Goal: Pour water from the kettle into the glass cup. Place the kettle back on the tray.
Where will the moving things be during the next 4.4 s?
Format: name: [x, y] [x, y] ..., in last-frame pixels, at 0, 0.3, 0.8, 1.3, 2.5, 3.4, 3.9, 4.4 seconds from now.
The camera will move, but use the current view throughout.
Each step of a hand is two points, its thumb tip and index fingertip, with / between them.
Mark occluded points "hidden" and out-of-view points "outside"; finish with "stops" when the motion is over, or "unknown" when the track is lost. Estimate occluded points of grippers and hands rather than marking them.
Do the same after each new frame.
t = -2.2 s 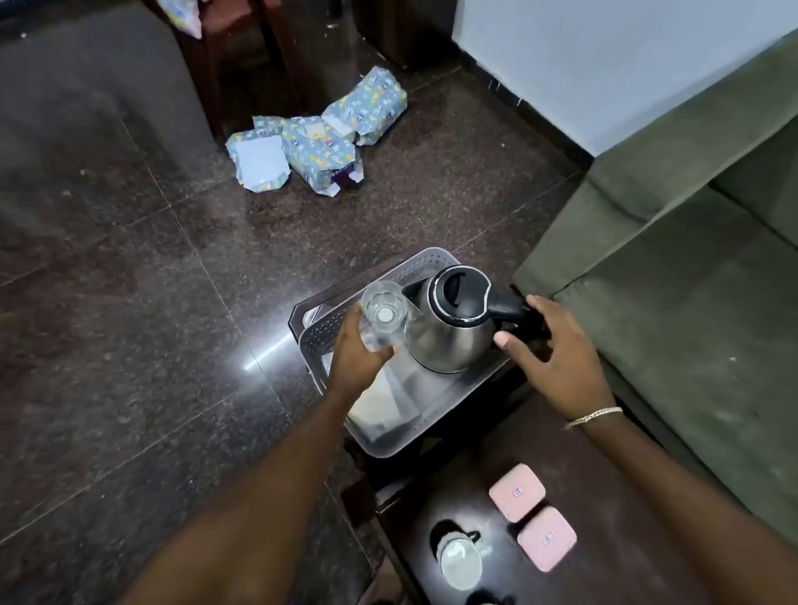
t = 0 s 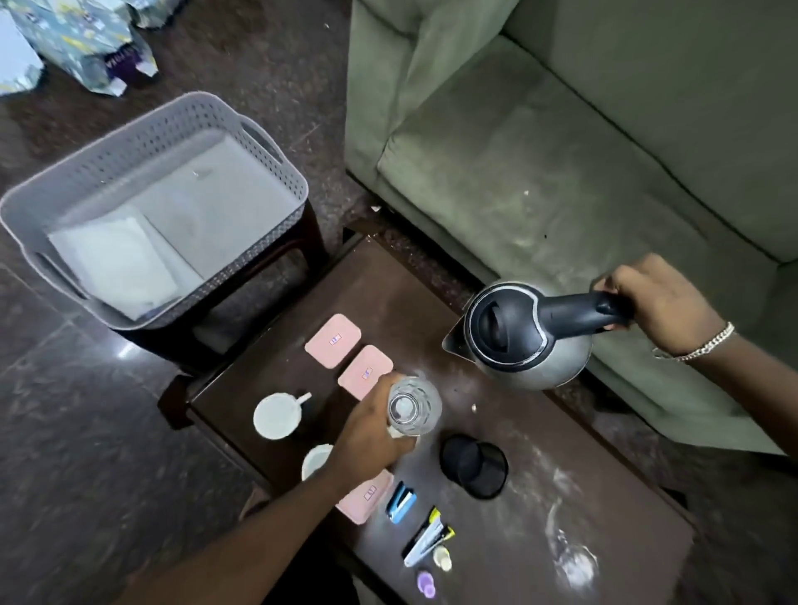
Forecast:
steel electric kettle: [526, 337] [519, 374] [515, 405] [525, 412] [522, 415] [545, 406] [508, 354] [422, 276]
clear drinking glass: [411, 407] [421, 412] [426, 412] stops
left hand: [411, 441]/[412, 384] [417, 448]/[410, 389] [425, 444]/[422, 394] [428, 445]/[422, 394] [429, 444]/[422, 395] [485, 460]/[439, 365] [474, 432]/[429, 332] [404, 355]/[350, 263]
right hand: [611, 288]/[617, 310] [556, 328]/[596, 345] [527, 379]/[561, 390] [532, 386]/[566, 397] [521, 386]/[557, 406] [627, 365]/[628, 407] [622, 331]/[610, 342] [548, 241]/[547, 266]

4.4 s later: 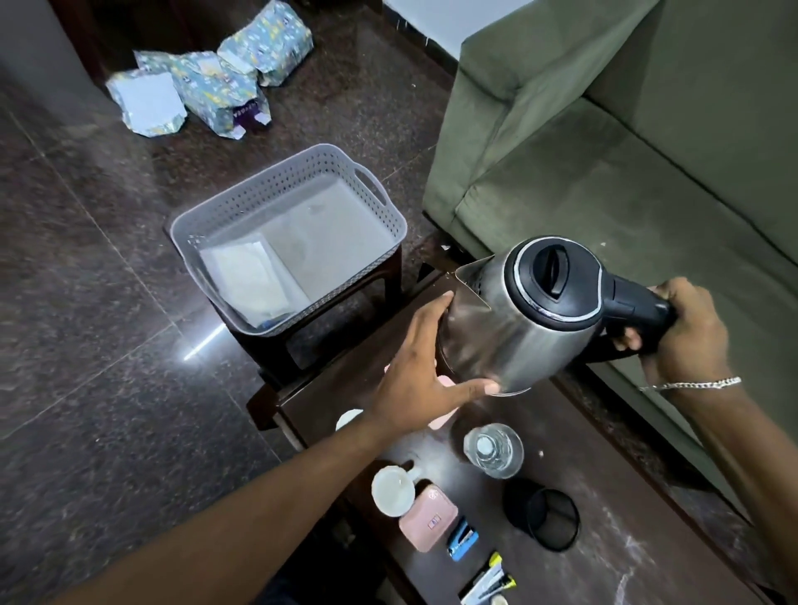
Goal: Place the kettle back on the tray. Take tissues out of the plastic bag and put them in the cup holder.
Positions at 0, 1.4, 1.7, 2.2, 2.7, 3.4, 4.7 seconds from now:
steel electric kettle: [524, 314] [324, 193] [327, 197] [334, 200] stops
clear zip bag with blue seal: [253, 279] [253, 279] [253, 279] [267, 291] [247, 281] [346, 282] [633, 412]
white tissues: [248, 281] [248, 281] [248, 281] [263, 295] [247, 282] [356, 277] [637, 358]
left hand: [497, 385]/[452, 296] [321, 248]/[293, 190] [323, 249]/[290, 192] [257, 285]/[230, 244] [250, 258]/[236, 258] [309, 266]/[304, 258] [634, 409]/[667, 388]
right hand: [648, 294]/[651, 317] [393, 167]/[398, 179] [394, 168]/[401, 184] [383, 173]/[388, 162] [230, 301]/[257, 262] [367, 285]/[361, 262] [649, 424]/[651, 424]

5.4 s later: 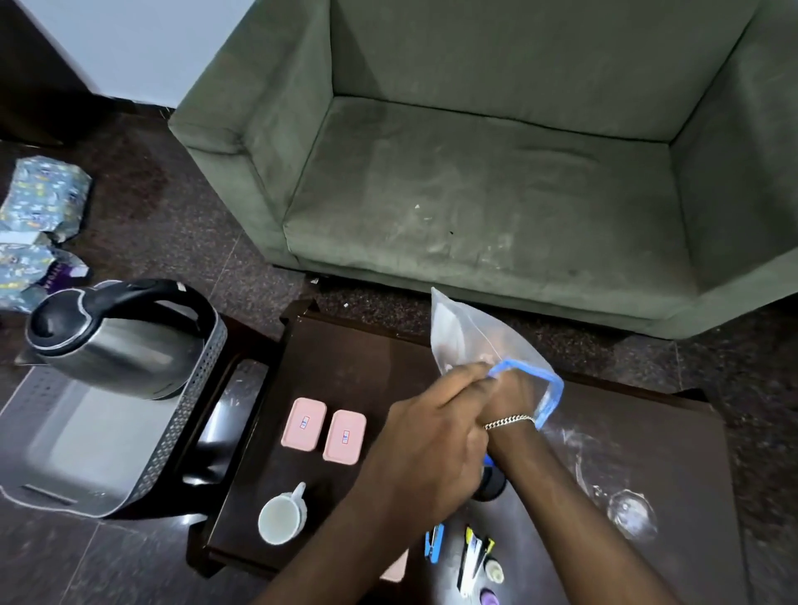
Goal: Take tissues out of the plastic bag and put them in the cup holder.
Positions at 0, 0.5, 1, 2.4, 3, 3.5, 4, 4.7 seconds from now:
clear zip bag with blue seal: [493, 359] [424, 377] [409, 372] [427, 386] [499, 384] [504, 431] [501, 448] [492, 425]
white tissues: [456, 339] [440, 357] [530, 365] [500, 467] stops
left hand: [471, 428]/[496, 384] [387, 363]/[401, 335] [364, 364]/[381, 330] [386, 365]/[395, 335] [430, 325]/[390, 251] [454, 414]/[460, 376] [448, 434]/[450, 397] [438, 430]/[440, 382]
right hand: [488, 365]/[468, 399] [433, 370]/[462, 376] [559, 354]/[554, 345] [512, 426]/[540, 395] [530, 401]/[516, 392] [537, 432]/[524, 421] [537, 452]/[546, 418] [527, 466]/[541, 413]

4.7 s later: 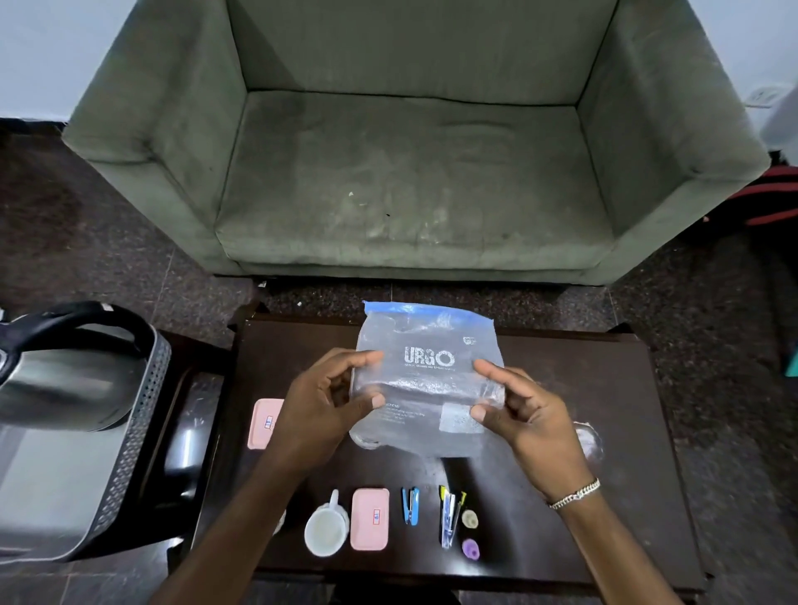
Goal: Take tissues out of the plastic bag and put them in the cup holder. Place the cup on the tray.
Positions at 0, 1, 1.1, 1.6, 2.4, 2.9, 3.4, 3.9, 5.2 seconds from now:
clear zip bag with blue seal: [426, 378] [391, 386] [383, 389] [277, 402] [7, 501] [33, 494] [38, 490] [17, 501] [17, 501]
small white cup: [273, 518] [273, 518] [273, 518] [273, 518] [273, 518] [273, 518] [273, 518] [273, 518] [254, 513]
small white cup: [325, 529] [325, 529] [325, 529] [325, 529] [325, 529] [325, 529] [325, 529] hidden [307, 524]
left hand: [385, 396]/[381, 352] [371, 387]/[378, 380] [365, 396]/[370, 371] [254, 431]/[260, 372] outside [21, 510]/[26, 472] [34, 507]/[49, 462] [92, 494]/[88, 447] [250, 539]/[255, 486]
right hand: [470, 412]/[475, 362] [445, 358]/[447, 321] [412, 367]/[405, 345] [311, 419]/[297, 368] [57, 515]/[61, 508] [77, 509]/[74, 508] [63, 519]/[61, 506] [132, 494]/[130, 465] [307, 556]/[303, 507]

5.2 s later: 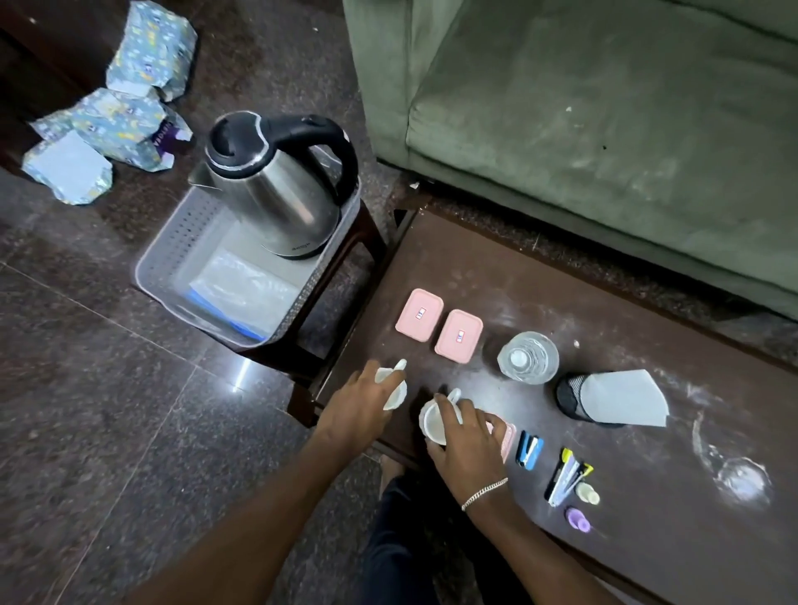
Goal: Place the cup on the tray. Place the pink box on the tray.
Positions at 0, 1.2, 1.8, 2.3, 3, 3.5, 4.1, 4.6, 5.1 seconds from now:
small white cup: [389, 388] [227, 234] [226, 228] stops
small white cup: [439, 420] [282, 267] stops
small pink box: [419, 314] [419, 314] [419, 314] [419, 314] [427, 319] [420, 322] [205, 276] stops
small pink box: [459, 336] [459, 336] [459, 336] [459, 336] [452, 336] [445, 331] [260, 312] [245, 314] [257, 311]
left hand: [388, 408]/[404, 365] [237, 251]/[222, 213] [244, 250]/[217, 212] [244, 256]/[214, 213] [413, 350]/[429, 293] [409, 344]/[426, 290] [201, 315]/[224, 246] [186, 301]/[218, 263] [203, 298]/[218, 269]
right hand: [432, 447]/[440, 404] [270, 279]/[303, 252] [270, 288]/[303, 255] [287, 296]/[323, 249] [446, 366]/[469, 313] [451, 358]/[467, 306] [229, 339]/[263, 285] [219, 333]/[251, 298] [243, 339]/[253, 321]

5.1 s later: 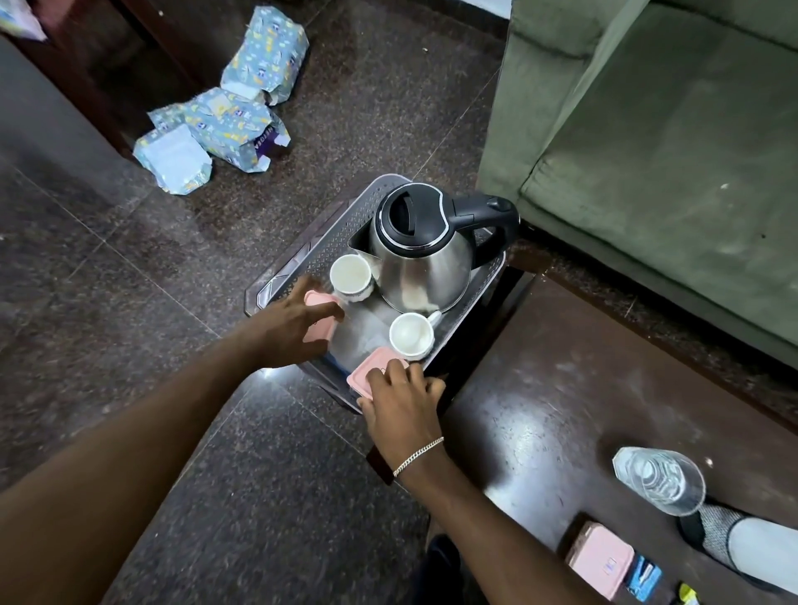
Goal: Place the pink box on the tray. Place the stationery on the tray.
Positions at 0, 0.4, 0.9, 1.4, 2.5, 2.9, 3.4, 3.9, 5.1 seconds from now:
small pink box: [320, 317] [321, 318] [318, 315] [314, 304] [303, 302] stops
small pink box: [601, 559] [601, 559] [601, 559] [601, 559] [618, 575] [615, 570] [491, 450] [336, 339] [350, 331]
small blue stapler: [643, 578] [643, 578] [643, 578] [643, 578] [652, 588] [638, 580] [550, 496] [388, 383] [388, 379]
left hand: [325, 351]/[342, 321] [324, 351]/[341, 321] [323, 351]/[340, 309] [313, 343]/[331, 297] [593, 604]/[613, 516] [587, 588]/[618, 525] [465, 474]/[505, 404] [319, 368]/[353, 300] [396, 414]/[428, 339]
right hand: [364, 406]/[376, 389] [366, 412]/[367, 400] [367, 403]/[370, 402] [377, 403]/[380, 403] outside/[651, 559] [640, 600]/[634, 547] [540, 521]/[551, 468] [377, 404]/[393, 369] [463, 450]/[483, 419]

